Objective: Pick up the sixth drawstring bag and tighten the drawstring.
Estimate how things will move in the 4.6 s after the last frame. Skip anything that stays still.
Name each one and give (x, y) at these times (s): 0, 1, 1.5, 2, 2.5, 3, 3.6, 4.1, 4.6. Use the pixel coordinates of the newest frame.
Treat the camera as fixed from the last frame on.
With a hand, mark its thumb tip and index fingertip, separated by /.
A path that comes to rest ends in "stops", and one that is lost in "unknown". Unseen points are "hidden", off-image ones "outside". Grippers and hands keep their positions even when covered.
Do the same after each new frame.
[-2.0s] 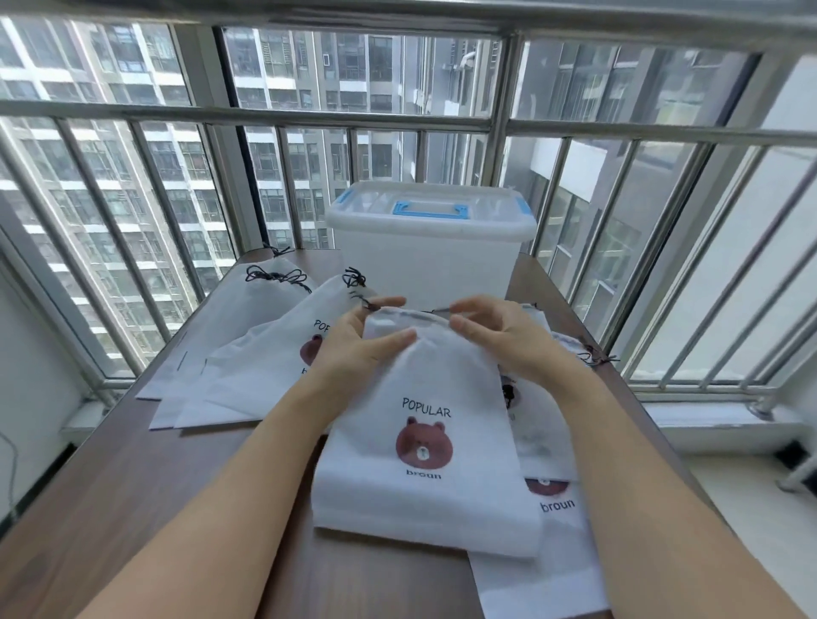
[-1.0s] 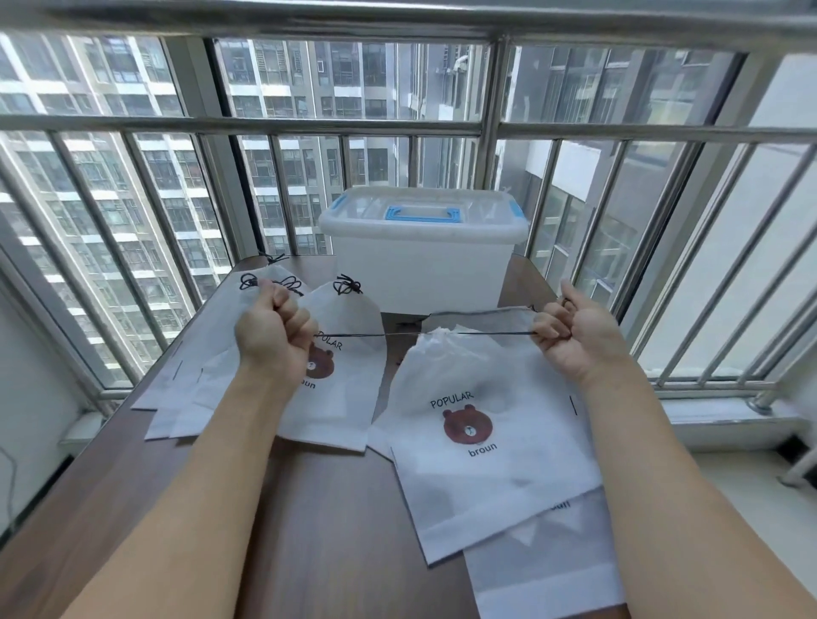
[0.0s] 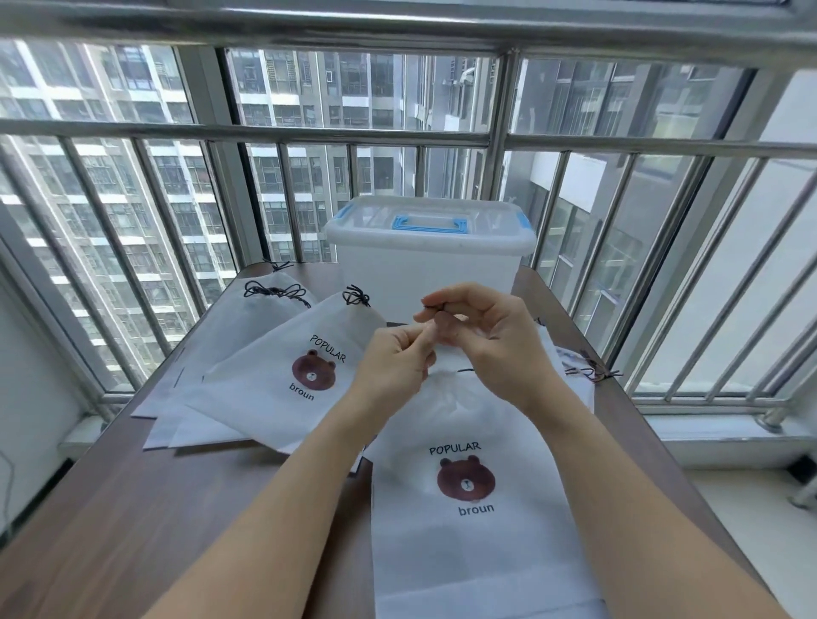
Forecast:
white drawstring bag with bear print: (470, 485) (480, 498) (475, 493) (460, 496) (456, 459) (438, 477) (451, 475) (425, 473) (423, 486)
left hand: (436, 322)/(444, 363) (436, 330)/(457, 335) (400, 306)/(421, 305) (420, 311)/(449, 306) (340, 300)/(347, 323) (397, 323)/(399, 303) (430, 319)/(415, 364) (422, 327)/(438, 340) (429, 328)/(444, 355)
right hand: (438, 319)/(426, 307) (475, 304)/(469, 293) (433, 363)/(433, 318) (455, 294)/(429, 330) (527, 305)/(511, 301) (456, 379)/(484, 386) (443, 351)/(481, 373) (442, 334)/(472, 363) (447, 340)/(436, 328)

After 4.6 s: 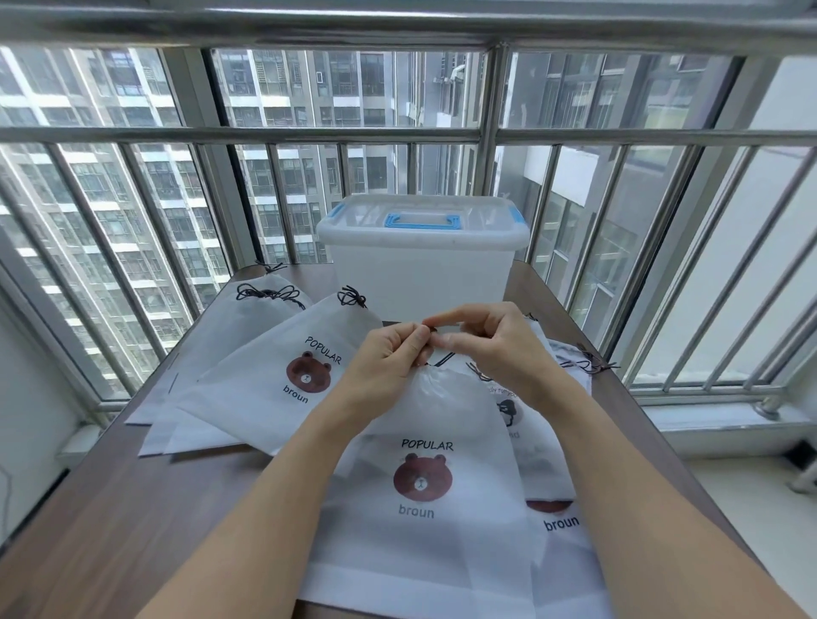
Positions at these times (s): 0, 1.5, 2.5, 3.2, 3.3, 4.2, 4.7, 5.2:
white drawstring bag with bear print: (423, 485) (448, 491) (455, 482) (443, 498) (448, 497) (458, 482) (456, 482) (456, 476)
left hand: (425, 326)/(440, 353) (438, 339)/(452, 344) (426, 343)/(444, 342) (437, 344)/(451, 365) (430, 343)/(448, 361) (424, 334)/(443, 345) (432, 338)/(436, 344) (428, 341)/(427, 331)
right hand: (443, 337)/(431, 325) (460, 310)/(464, 327) (461, 322)/(448, 302) (433, 333)/(425, 327) (434, 332)/(430, 327) (432, 348)/(434, 357) (435, 347)/(435, 352) (444, 358)/(442, 351)

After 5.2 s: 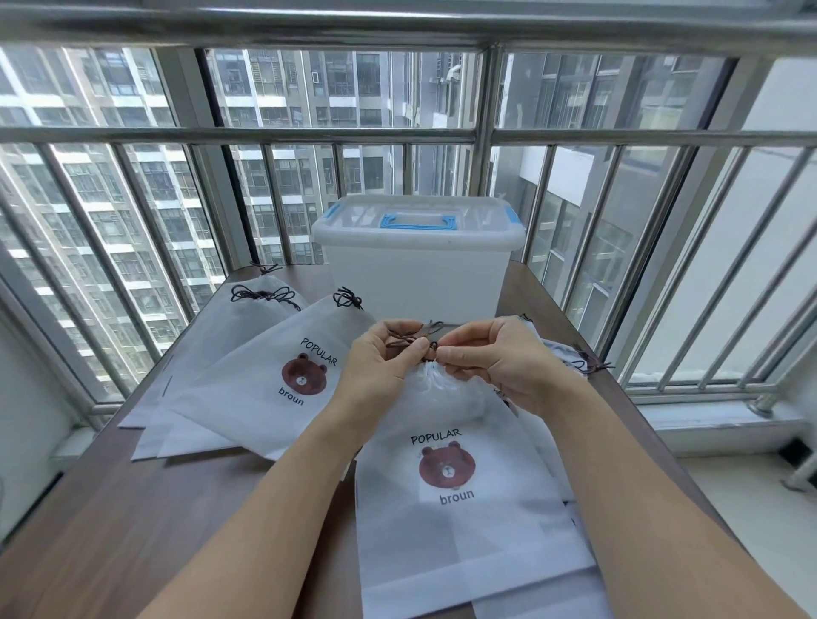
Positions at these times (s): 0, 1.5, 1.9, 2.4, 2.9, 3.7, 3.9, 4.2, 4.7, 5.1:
white drawstring bag with bear print: (452, 477) (422, 483) (424, 481) (433, 486) (441, 478) (444, 482) (443, 478) (446, 477) (450, 479) (448, 486)
left hand: (424, 342)/(423, 332) (427, 344)/(431, 333) (426, 341)/(429, 329) (438, 354)/(438, 327) (430, 347)/(431, 337) (428, 346)/(429, 341) (421, 343)/(426, 337) (419, 344)/(425, 337) (423, 345)/(425, 337) (426, 347)/(428, 337)
right hand: (440, 359)/(438, 351) (433, 356)/(415, 363) (435, 354)/(420, 359) (451, 366)/(435, 343) (448, 344)/(444, 342) (434, 348)/(432, 354) (435, 348)/(423, 351) (427, 357)/(422, 355) (424, 357)/(431, 359) (434, 352)/(444, 353)

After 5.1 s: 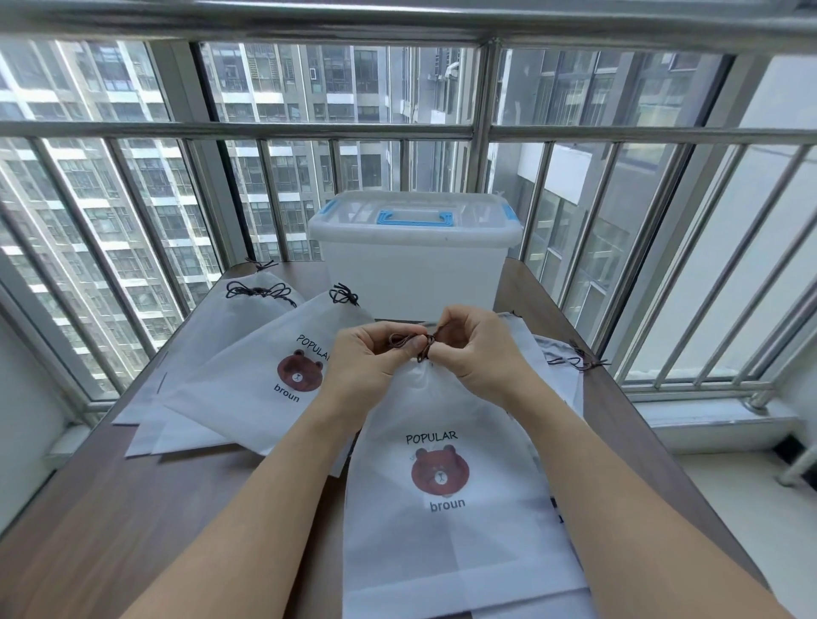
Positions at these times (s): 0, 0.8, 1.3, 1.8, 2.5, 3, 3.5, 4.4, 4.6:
white drawstring bag with bear print: (444, 482) (441, 486) (430, 488) (422, 479) (433, 481) (435, 484) (437, 481) (428, 485) (428, 486)
right hand: (431, 349)/(441, 349) (443, 345)/(448, 356) (428, 356)/(419, 351) (430, 350)/(422, 344) (449, 332)/(440, 342) (448, 349)/(443, 334) (449, 348)/(446, 339) (444, 365)/(432, 345) (441, 366)/(420, 353)

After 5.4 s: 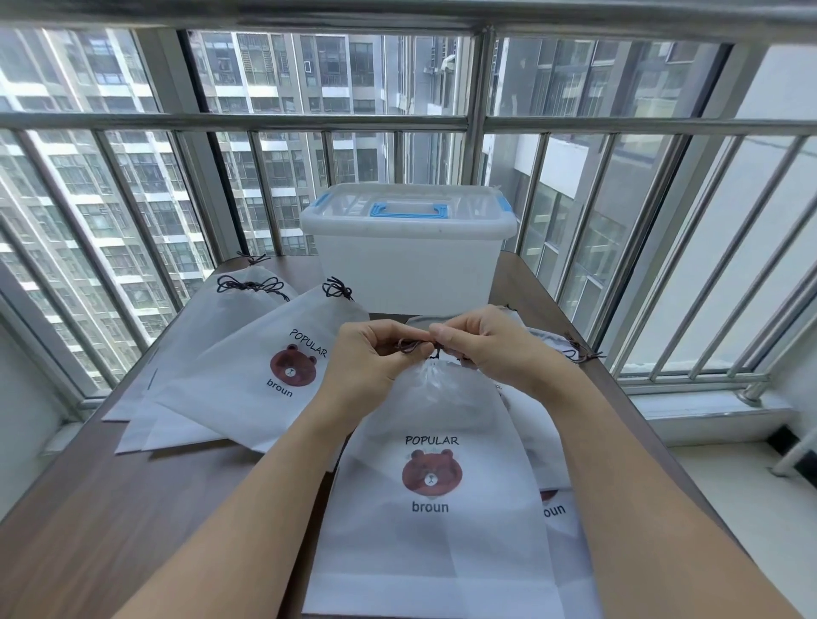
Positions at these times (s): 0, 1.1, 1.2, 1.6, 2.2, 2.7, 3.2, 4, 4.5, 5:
white drawstring bag with bear print: (431, 482) (446, 469) (445, 470) (424, 464) (439, 452) (437, 455) (432, 462) (428, 472) (431, 457) (427, 467)
left hand: (431, 350)/(430, 340) (416, 344)/(422, 336) (414, 341)/(426, 337) (425, 348)/(425, 348) (414, 334)/(419, 332) (407, 328)/(417, 335) (415, 336)/(414, 330) (416, 349)/(425, 334) (395, 322)/(405, 329) (398, 330)/(382, 323)
right hand: (428, 332)/(425, 356) (420, 332)/(414, 344) (419, 331)/(416, 345) (422, 336)/(420, 351) (417, 324)/(422, 340) (414, 332)/(413, 341) (414, 330)/(425, 350) (415, 337)/(416, 352) (430, 328)/(418, 338) (421, 332)/(414, 346)

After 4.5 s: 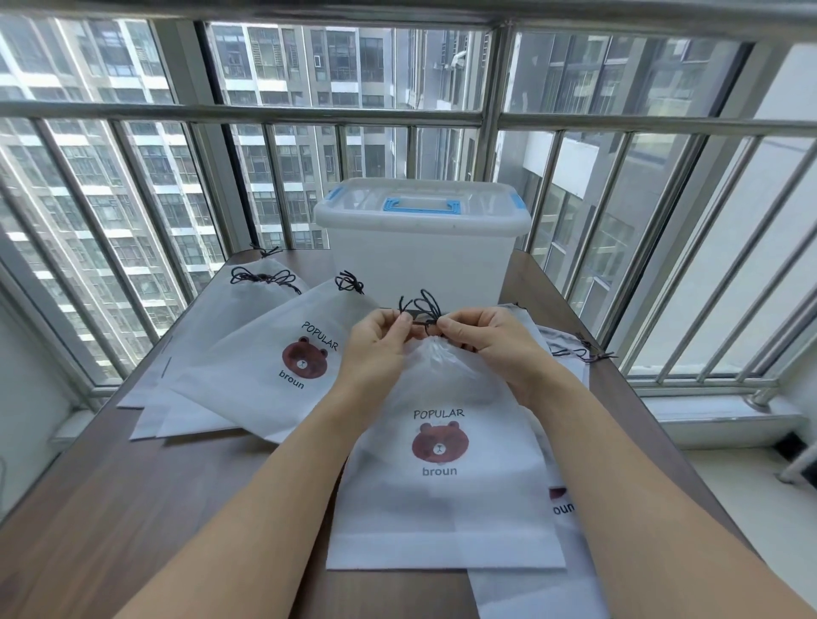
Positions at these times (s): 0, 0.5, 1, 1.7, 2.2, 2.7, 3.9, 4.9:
white drawstring bag with bear print: (440, 452) (437, 462) (429, 463) (433, 471) (428, 460) (451, 467) (439, 467) (449, 444)
left hand: (407, 316)/(417, 324) (410, 325)/(395, 317) (425, 337)/(433, 320) (429, 353)/(432, 323) (419, 331)/(427, 331) (420, 332)/(426, 316) (440, 351)/(437, 328) (406, 323)/(410, 337)
right hand: (442, 323)/(430, 333) (433, 327)/(425, 341) (433, 337)/(423, 344) (435, 341)/(433, 359) (428, 335)/(427, 336) (435, 336)/(425, 321) (440, 333)/(429, 343) (448, 326)/(438, 326)

